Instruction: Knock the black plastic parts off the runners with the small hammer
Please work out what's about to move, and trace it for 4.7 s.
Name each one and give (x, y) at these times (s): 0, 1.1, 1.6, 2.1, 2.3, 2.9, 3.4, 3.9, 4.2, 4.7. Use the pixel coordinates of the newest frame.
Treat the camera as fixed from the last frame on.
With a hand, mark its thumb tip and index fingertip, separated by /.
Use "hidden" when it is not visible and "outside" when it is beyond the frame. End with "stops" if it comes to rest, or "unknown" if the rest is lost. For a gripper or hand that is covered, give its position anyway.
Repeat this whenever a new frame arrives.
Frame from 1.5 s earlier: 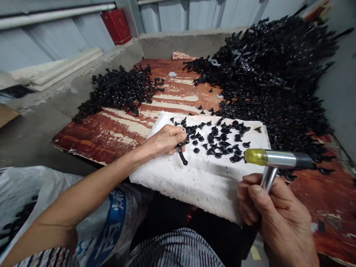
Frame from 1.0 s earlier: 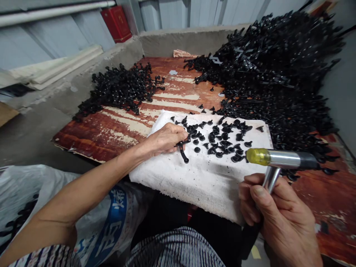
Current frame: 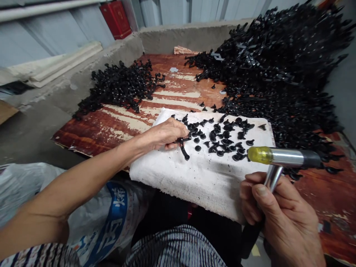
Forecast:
small hammer with yellow tip: (273, 175) (233, 150) (208, 121) (200, 126) (210, 120) (210, 132) (213, 145) (238, 159) stops
black branched plastic runner: (182, 144) (181, 143) (180, 142) (179, 143) (179, 145) (182, 158) (185, 163) (181, 143) (182, 142) (184, 141)
left hand: (186, 133)/(183, 139) (184, 135)/(181, 139) (185, 136)/(178, 139) (186, 138)/(178, 140) (184, 137)/(178, 140) (194, 146)/(181, 156) (198, 155)/(197, 157) (187, 138)/(181, 140) (189, 138)/(181, 137) (191, 135)/(185, 136)
right hand: (254, 180)/(248, 179) (232, 166)/(227, 142) (217, 137)/(201, 118) (216, 139)/(205, 121) (218, 138)/(204, 121) (198, 139)/(208, 144) (198, 150)/(207, 161) (226, 166)/(228, 175) stops

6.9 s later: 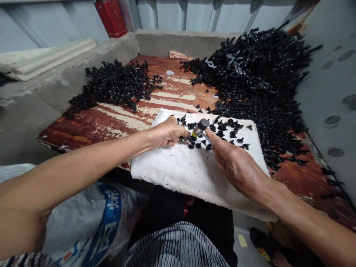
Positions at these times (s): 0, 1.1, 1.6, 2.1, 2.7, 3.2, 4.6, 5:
small hammer with yellow tip: hidden (248, 157) (247, 157) (242, 156) (240, 129) (223, 137) (253, 151) (252, 151)
black branched plastic runner: (183, 139) (192, 160) (194, 160) (191, 160) (191, 159) (191, 161) (196, 143) (196, 142)
left hand: (190, 136)/(187, 135) (197, 150)/(191, 156) (199, 150)/(192, 157) (196, 150)/(190, 157) (197, 150)/(190, 155) (198, 152)/(191, 158) (200, 139)/(192, 146) (200, 138)/(192, 147)

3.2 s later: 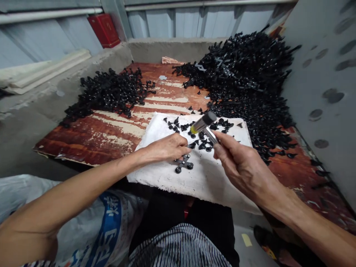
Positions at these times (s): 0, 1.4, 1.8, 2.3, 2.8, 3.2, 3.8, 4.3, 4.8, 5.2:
small hammer with yellow tip: (211, 136) (239, 147) (238, 147) (238, 147) (224, 143) (207, 129) (207, 126) (274, 143) (273, 144) (282, 146)
black branched plastic runner: (184, 160) (188, 143) (188, 142) (189, 142) (187, 143) (188, 143) (189, 145) hidden hidden hidden
left hand: (191, 151)/(183, 157) (192, 139)/(184, 146) (192, 137)/(184, 147) (192, 138)/(186, 147) (190, 140)/(183, 145) (189, 140)/(181, 144) (190, 139)/(182, 144) (144, 59)/(133, 50) (216, 114)/(220, 109) (233, 130)/(228, 125)
right hand: (213, 149)/(203, 139) (227, 152)/(228, 160) (226, 153)/(228, 161) (226, 152)/(228, 161) (223, 151)/(219, 148) (217, 138)/(202, 130) (210, 139)/(210, 133) (269, 143)/(255, 142) (268, 147)/(254, 144) (278, 147)/(262, 147)

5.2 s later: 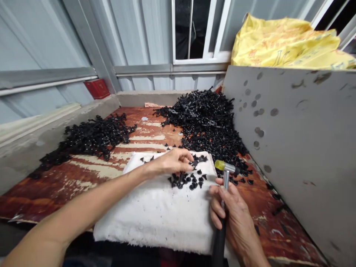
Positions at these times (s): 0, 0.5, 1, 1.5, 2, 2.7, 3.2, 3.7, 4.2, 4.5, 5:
small hammer with yellow tip: (226, 182) (211, 194) (211, 193) (212, 194) (213, 194) (214, 195) (214, 194) (214, 195) (215, 195) (207, 196) (180, 171)
black branched plastic runner: (192, 163) (194, 225) (162, 195) (162, 185) (166, 193) (165, 190) (154, 187) stops
left hand: (193, 170)/(191, 164) (202, 224)/(200, 222) (170, 187)/(164, 195) (172, 176)/(165, 183) (173, 183)/(167, 193) (172, 180)/(165, 188) (160, 177)/(158, 185) (161, 177)/(159, 184) (162, 177)/(159, 184) (161, 177)/(156, 185) (161, 178)/(155, 184)
right hand: (219, 185)/(217, 183) (198, 201)/(202, 204) (199, 200)/(200, 199) (200, 200)/(202, 199) (200, 200)/(203, 199) (203, 200)/(204, 198) (204, 201)/(205, 198) (204, 200)/(204, 198) (204, 200)/(203, 198) (201, 203)/(196, 200) (186, 184)/(173, 165)

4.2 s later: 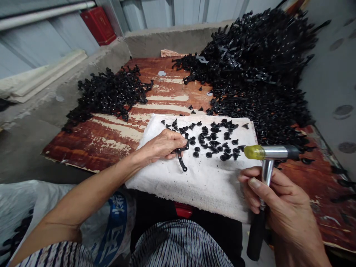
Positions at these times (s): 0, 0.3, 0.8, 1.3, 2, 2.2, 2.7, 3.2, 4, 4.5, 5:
small hammer with yellow tip: (267, 172) (253, 171) (217, 138) (208, 131) (207, 140) (207, 144) (210, 147) (227, 156) (229, 157) (226, 155) (210, 153)
black branched plastic runner: (180, 151) (178, 152) (178, 150) (178, 152) (183, 169) (182, 169) (187, 166) (186, 153) stops
left hand: (186, 142)/(185, 149) (185, 142)/(180, 150) (186, 144)/(180, 149) (185, 145)/(180, 150) (195, 162)/(184, 170) (193, 162)/(188, 159) (196, 161)/(187, 156) (188, 149)/(181, 146) stops
right hand: (247, 175)/(245, 172) (243, 178)/(233, 172) (223, 154)/(207, 129) (221, 153)/(204, 129) (201, 152)/(209, 156) (200, 156)/(209, 161) (198, 156)/(205, 164) (220, 166)/(222, 168) (221, 167)/(224, 169) (230, 173)/(221, 146) (227, 178)/(210, 149)

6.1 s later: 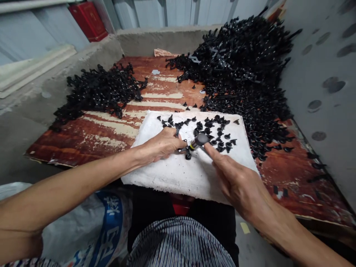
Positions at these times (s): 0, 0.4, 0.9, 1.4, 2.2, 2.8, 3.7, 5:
small hammer with yellow tip: (204, 147) (238, 150) (238, 151) (238, 150) (203, 137) (207, 136) (235, 151) (249, 153)
black branched plastic runner: (182, 149) (188, 160) (187, 157) (187, 157) (185, 156) (184, 157) (202, 162) (199, 160)
left hand: (188, 145)/(181, 142) (190, 147)/(184, 154) (190, 146)/(185, 155) (190, 146)/(184, 156) (189, 146)/(181, 153) (188, 147)/(181, 153) (201, 157)/(189, 167) (203, 155)/(197, 161)
right hand: (221, 169)/(206, 145) (240, 161)/(236, 142) (240, 161)/(235, 143) (241, 161)/(236, 142) (222, 151)/(208, 130) (218, 153)/(205, 134) (219, 160)/(223, 169) (240, 159)/(239, 171)

